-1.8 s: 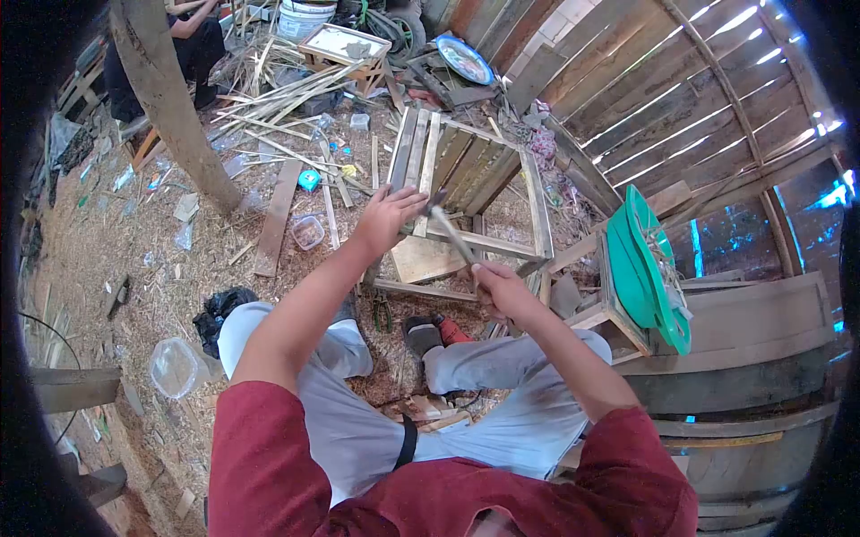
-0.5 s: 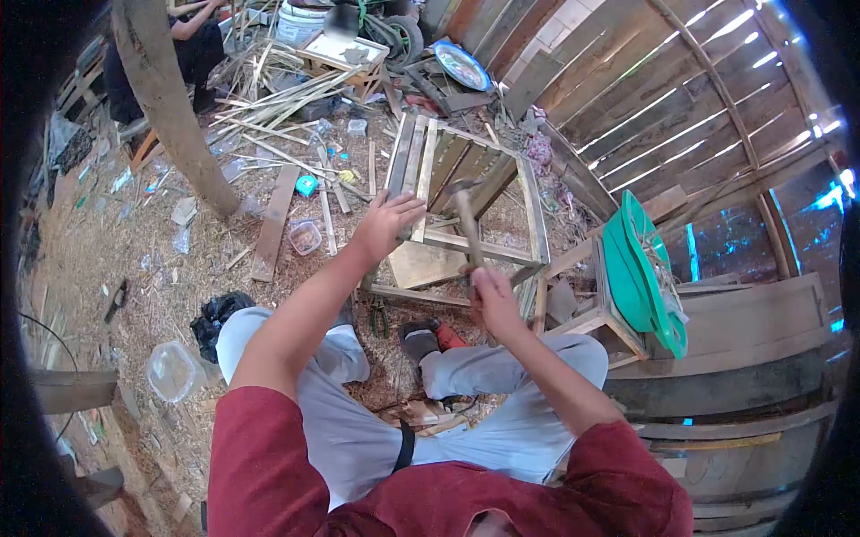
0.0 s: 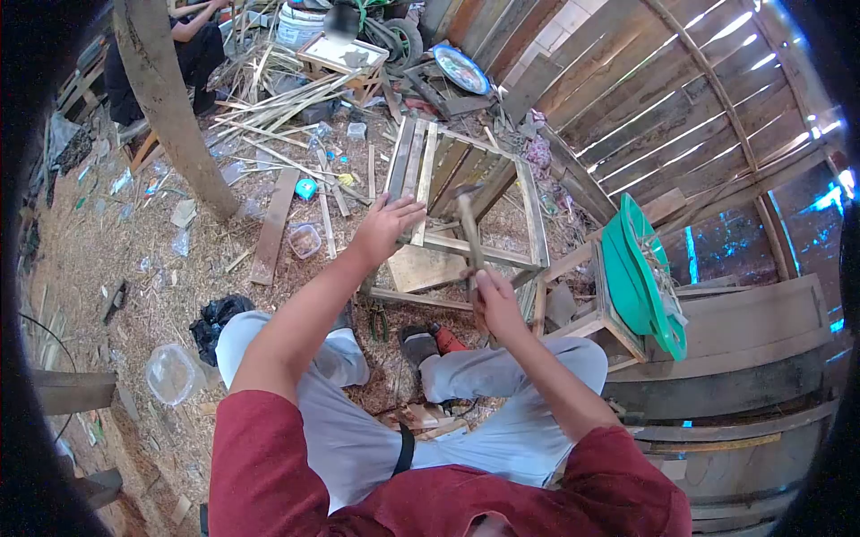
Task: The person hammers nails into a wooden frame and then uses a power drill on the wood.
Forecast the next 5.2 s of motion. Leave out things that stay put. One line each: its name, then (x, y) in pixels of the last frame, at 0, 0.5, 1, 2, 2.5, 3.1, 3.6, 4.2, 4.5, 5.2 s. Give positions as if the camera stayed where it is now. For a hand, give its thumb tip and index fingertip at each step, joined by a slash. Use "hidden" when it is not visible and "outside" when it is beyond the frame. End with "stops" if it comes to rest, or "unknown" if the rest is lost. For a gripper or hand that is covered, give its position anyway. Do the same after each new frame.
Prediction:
wooden-handled hammer: (472, 236) (449, 251) (446, 256) (453, 247) (442, 265) (462, 257) (492, 254) (536, 266) (581, 248) (447, 202)
left hand: (395, 241)/(425, 211) (398, 242)/(426, 210) (399, 242)/(427, 210) (397, 242)/(423, 213) (397, 243)/(425, 213) (405, 252)/(425, 212) (423, 239)/(424, 215) (412, 249)/(412, 220) (434, 231)/(427, 206) (318, 220)/(310, 211)
right hand: (477, 275)/(464, 284) (464, 285)/(459, 293) (464, 283)/(462, 292) (463, 284)/(463, 288) (458, 291)/(457, 297) (476, 291)/(470, 301) (500, 288)/(482, 292) (541, 307)/(520, 314) (575, 281)/(558, 290) (435, 224)/(436, 240)

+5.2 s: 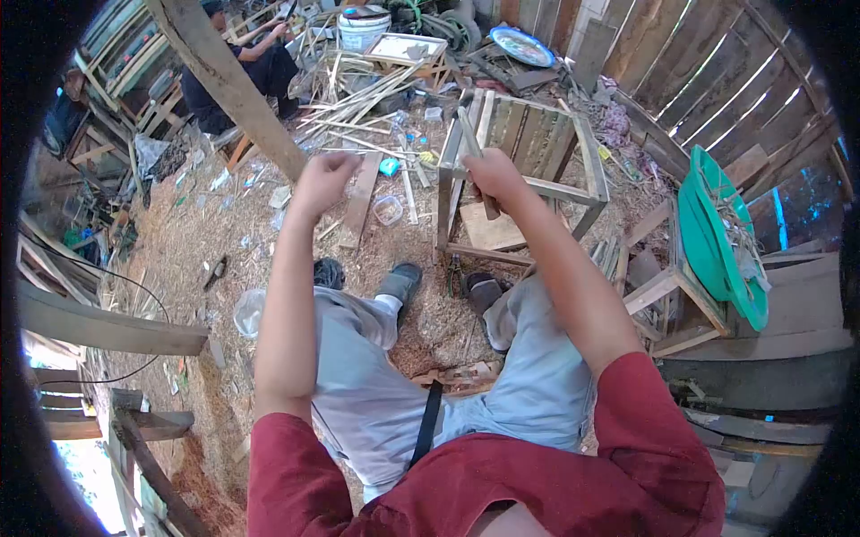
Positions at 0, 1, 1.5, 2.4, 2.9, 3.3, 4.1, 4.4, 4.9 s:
wooden-handled hammer: (472, 142) (409, 233) (424, 242) (427, 247) (426, 246) (427, 249) (429, 244) (447, 256) (514, 241)
left hand: (357, 161)/(356, 159) (368, 226)/(368, 223) (385, 205)/(385, 202) (387, 203)/(387, 199) (389, 204)/(388, 201) (389, 202)/(388, 199) (385, 200)/(389, 199) (403, 226)/(404, 227) (480, 251)/(479, 250)
right hand: (462, 161)/(469, 176) (419, 247)/(426, 252) (428, 257)/(435, 261) (431, 260)/(437, 264) (429, 258)/(434, 260) (431, 261)/(438, 264) (435, 256)/(444, 262) (460, 269)/(467, 271) (512, 261)/(511, 265)

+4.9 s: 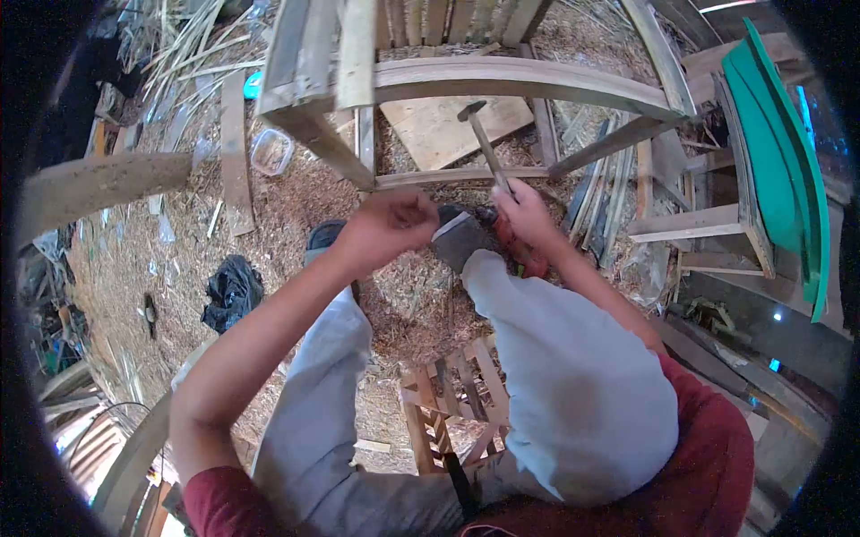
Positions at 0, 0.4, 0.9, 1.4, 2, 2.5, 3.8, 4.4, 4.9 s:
wooden-handled hammer: (489, 153) (502, 136) (490, 135) (489, 126) (476, 133) stops
left hand: (433, 227)/(431, 222) (439, 126)/(432, 122) (425, 140)/(429, 128) stops
right hand: (493, 192)/(491, 195) (496, 167)/(495, 173) (496, 168)/(499, 169) (502, 155)/(511, 147) (498, 158)/(499, 149) stops

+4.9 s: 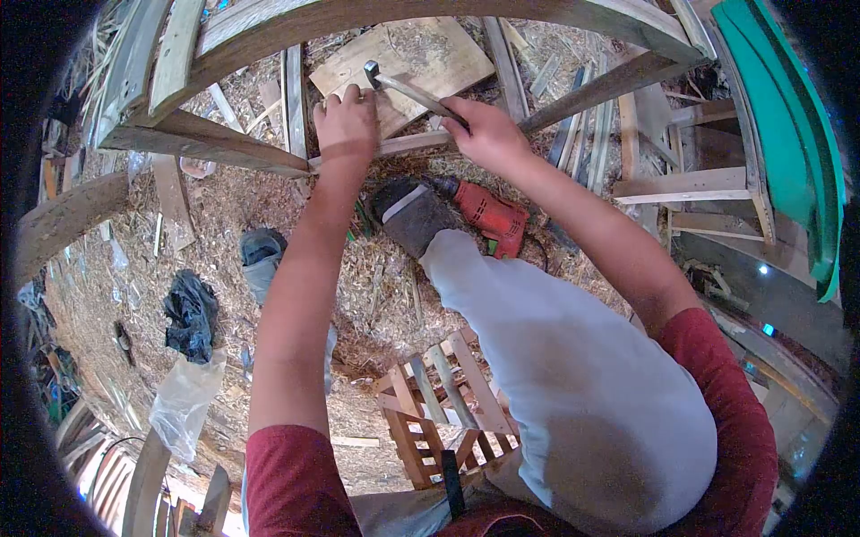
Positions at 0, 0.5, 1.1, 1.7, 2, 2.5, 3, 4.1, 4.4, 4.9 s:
wooden-handled hammer: (417, 94) (416, 97) (416, 94) (430, 88) (445, 80) (436, 71) (437, 83) (427, 79) (421, 78) (410, 82)
left hand: (367, 106)/(366, 96) (370, 112)/(363, 104) (374, 107)/(367, 103) (357, 94)/(358, 87) (375, 88)/(374, 80) (366, 76)/(355, 77) (363, 65)/(347, 59) (364, 95)/(364, 73) stops
right hand: (446, 121)/(445, 103) (447, 123)/(446, 106) (447, 125)/(447, 106) (453, 116)/(455, 100) (461, 110)/(465, 95) (447, 95)/(452, 83) (432, 87)/(438, 79) (437, 96)/(439, 82) (432, 94)/(436, 79) (429, 99)/(428, 82)

